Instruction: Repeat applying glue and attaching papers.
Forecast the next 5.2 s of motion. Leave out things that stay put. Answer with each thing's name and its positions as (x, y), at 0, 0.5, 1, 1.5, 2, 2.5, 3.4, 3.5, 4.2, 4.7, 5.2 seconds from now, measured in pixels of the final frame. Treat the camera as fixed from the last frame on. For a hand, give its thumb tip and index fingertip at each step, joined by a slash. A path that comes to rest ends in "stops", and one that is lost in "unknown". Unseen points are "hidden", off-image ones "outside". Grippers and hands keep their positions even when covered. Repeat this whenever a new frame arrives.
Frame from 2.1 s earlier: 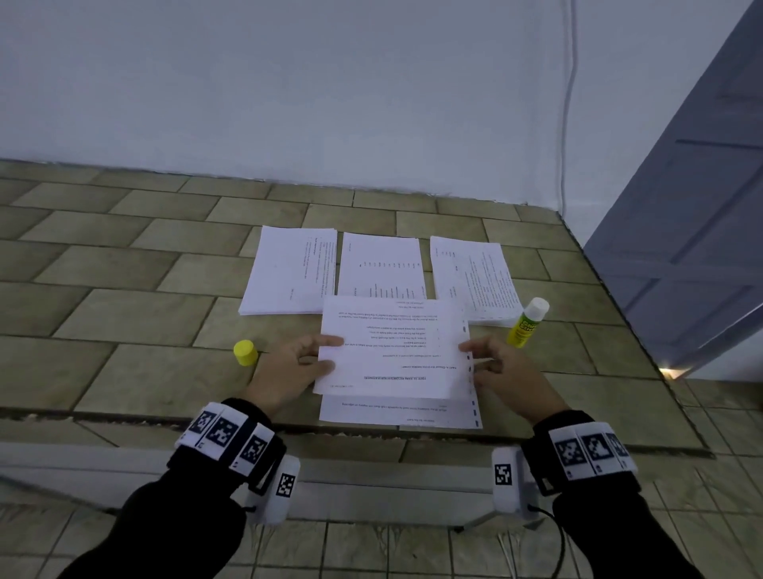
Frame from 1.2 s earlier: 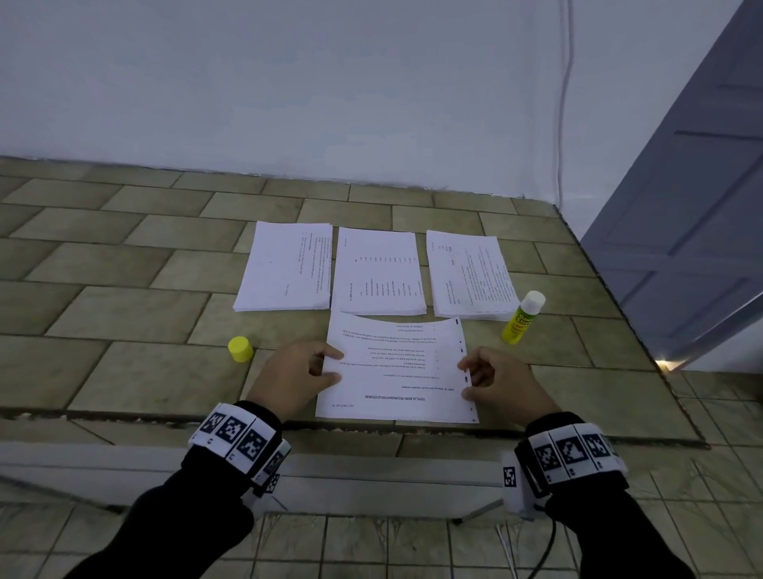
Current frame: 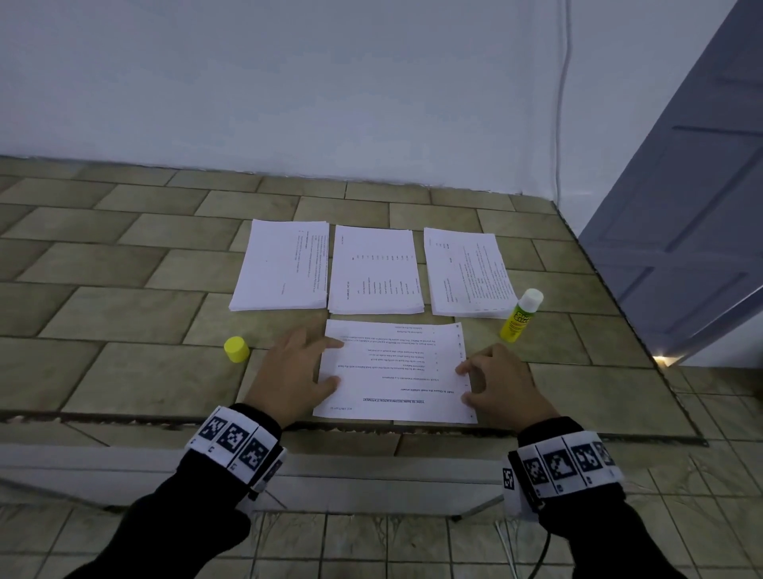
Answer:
printed sheet with bold heading: (396, 371) (392, 369) (394, 371) (396, 371) (393, 370) (393, 370) (399, 370) (406, 363) (378, 270) stops
left hand: (341, 374)/(338, 345) (346, 357)/(339, 328) (343, 359)/(337, 331) (343, 361)/(338, 338) (344, 360)/(336, 335) (344, 360)/(337, 340) (369, 377)/(337, 319) (367, 373)/(339, 317) (362, 366)/(338, 317) (357, 361)/(339, 319) (331, 284)/(317, 272)
right hand: (461, 393)/(455, 366) (360, 354)/(373, 330) (448, 352)/(465, 325) (354, 371)/(362, 335) (397, 355)/(420, 319) (429, 348)/(451, 323) (454, 314)/(445, 317) (458, 305)/(449, 312) (423, 277)/(425, 271) (404, 290)/(411, 282) (476, 267)/(496, 241)

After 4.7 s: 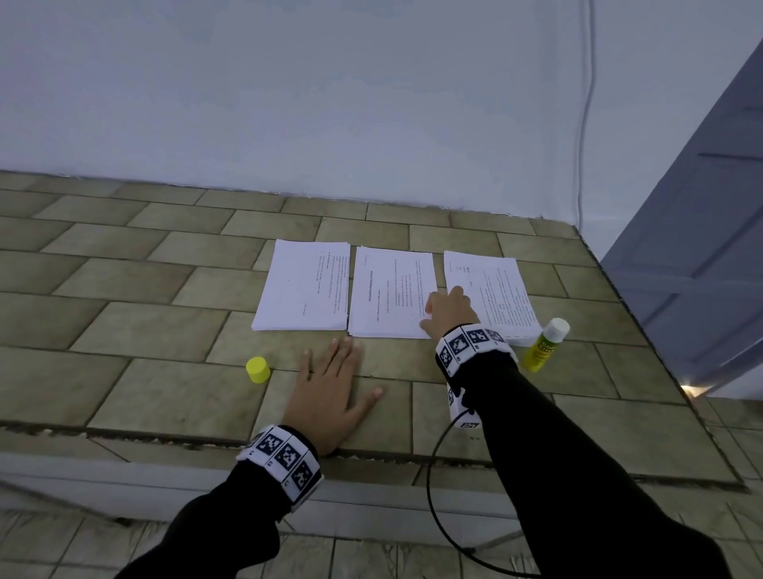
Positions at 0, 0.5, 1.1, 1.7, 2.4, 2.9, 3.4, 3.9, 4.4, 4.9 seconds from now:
yellow glue stick: (545, 345) (543, 345) (542, 345) (537, 346) (505, 350) (404, 328) (368, 327) (486, 334) (379, 357) (400, 362)
half-printed sheet with punched edge: (304, 285) (304, 285) (306, 280) (378, 243) (419, 399) (412, 401) stops
left hand: (379, 388)/(360, 342) (356, 309)/(341, 296) (336, 318)/(306, 311) (358, 271)/(351, 251) (362, 420)/(383, 371) (376, 395)/(354, 346) (376, 396)/(349, 343) (376, 402)/(346, 346) (382, 405)/(348, 342) (384, 422)/(350, 348)
right hand: (425, 315)/(432, 306) (502, 297)/(523, 272) (532, 346)/(552, 335) (527, 355)/(541, 338) (491, 353)/(496, 334) (393, 345)/(403, 331) (361, 340)/(370, 326) (478, 345)/(486, 339) (371, 372)/(380, 362) (394, 375)/(403, 367)

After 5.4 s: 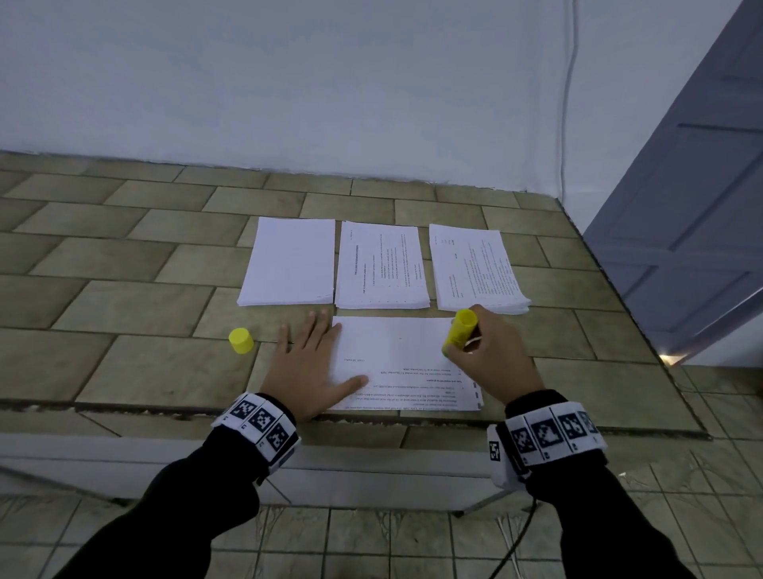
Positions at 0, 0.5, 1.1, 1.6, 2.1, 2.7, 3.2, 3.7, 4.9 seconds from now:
yellow glue stick: (460, 332) (346, 368) (482, 367) (360, 364) (350, 314) (403, 357) (408, 319) (451, 344) (485, 337)
left hand: (365, 374)/(338, 321) (340, 358)/(337, 323) (337, 354)/(337, 323) (340, 352)/(340, 322) (338, 352)/(340, 321) (369, 375)/(340, 319) stops
right hand: (448, 333)/(458, 339) (339, 379)/(343, 367) (470, 382)/(480, 375) (354, 379)/(361, 367) (347, 336)/(352, 318) (393, 377)/(397, 366) (401, 337)/(409, 328) (439, 362)/(445, 352) (486, 339)/(488, 331)

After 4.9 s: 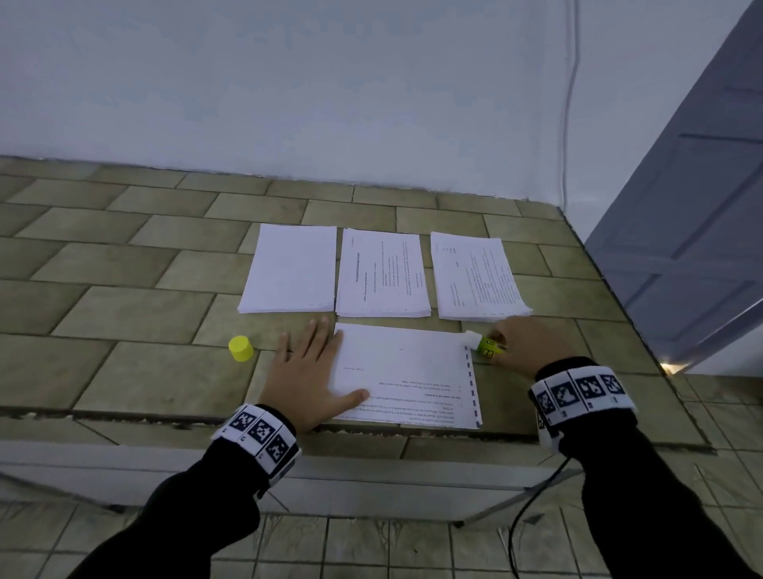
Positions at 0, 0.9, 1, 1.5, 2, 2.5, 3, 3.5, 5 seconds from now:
yellow glue stick: (486, 346) (543, 316) stops
printed sheet with dense paragraphs: (477, 276) (477, 276) (477, 276) (474, 272) (427, 278) (394, 329) (405, 364) (405, 368) (408, 370)
left hand: (366, 388)/(339, 327) (362, 374)/(337, 325) (360, 374)/(339, 327) (358, 372)/(342, 326) (335, 341)/(332, 311) (333, 349)/(338, 326) (347, 365)/(355, 352) (350, 374)/(354, 355) (355, 364)/(349, 327)
right hand: (487, 348)/(489, 340) (483, 336)/(493, 349) (474, 317)/(481, 325) (452, 308)/(475, 300) (438, 296)/(450, 274) (445, 357)/(438, 314) (463, 377)/(460, 356) (465, 388)/(462, 363) (462, 394)/(457, 364)

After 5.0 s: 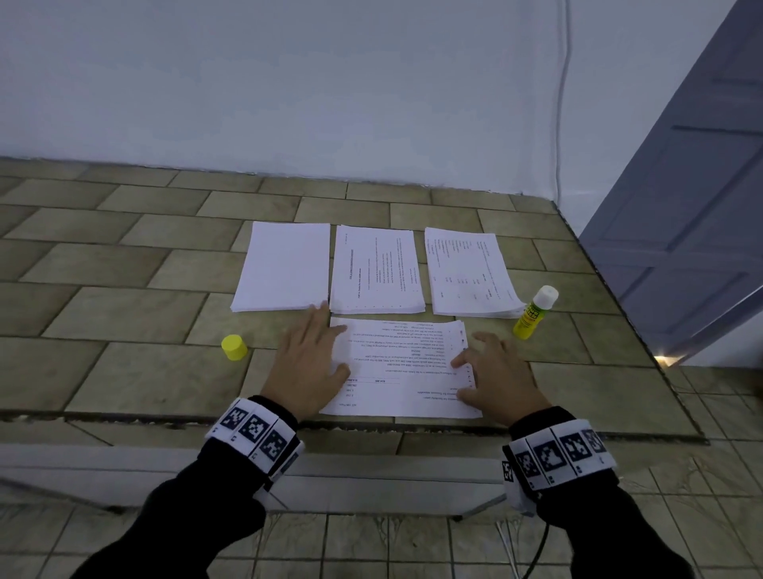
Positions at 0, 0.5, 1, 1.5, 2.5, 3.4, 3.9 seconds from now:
printed sheet with dense paragraphs: (401, 368) (399, 369) (398, 369) (400, 370) (396, 367) (404, 370) (413, 245)
left hand: (347, 362)/(342, 325) (348, 358)/(338, 324) (348, 357)/(337, 326) (346, 360)/(335, 338) (349, 358)/(336, 328) (363, 363)/(338, 319) (365, 366)/(337, 320)
right hand: (456, 390)/(451, 360) (352, 364)/(367, 332) (435, 350)/(455, 325) (365, 366)/(377, 328) (437, 352)/(452, 322) (454, 316)/(449, 320) (484, 245)/(482, 241)

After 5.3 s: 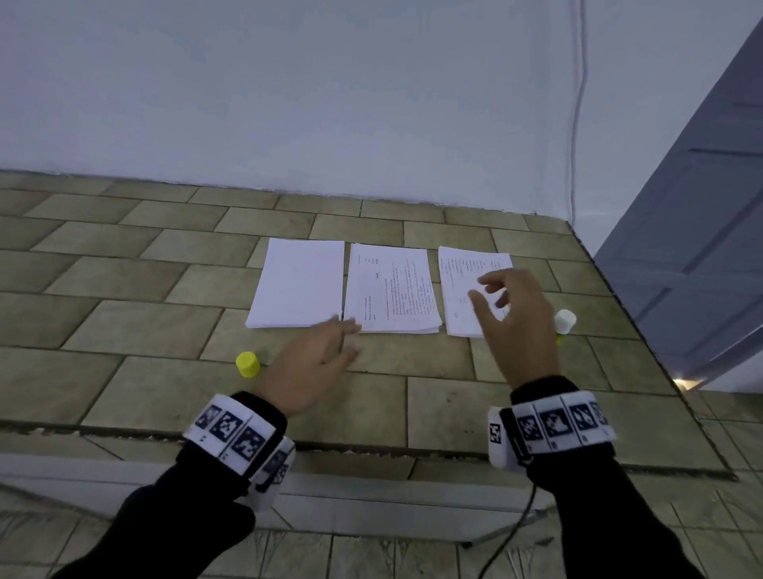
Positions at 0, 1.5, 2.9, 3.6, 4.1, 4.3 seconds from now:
yellow glue stick: (560, 328) (539, 334) (420, 345) (358, 322) (415, 327) (469, 330)
blank sheet with punched edge: (298, 283) (391, 269) (405, 397) stops
left hand: (357, 345)/(360, 325) (381, 318)/(376, 293) (366, 383)/(336, 339) (369, 390)/(345, 335) stops
right hand: (472, 290)/(480, 280) (529, 336)/(544, 325) (417, 356)/(424, 334) (350, 337)/(356, 320) (411, 339)/(417, 320) (462, 345)/(469, 331)

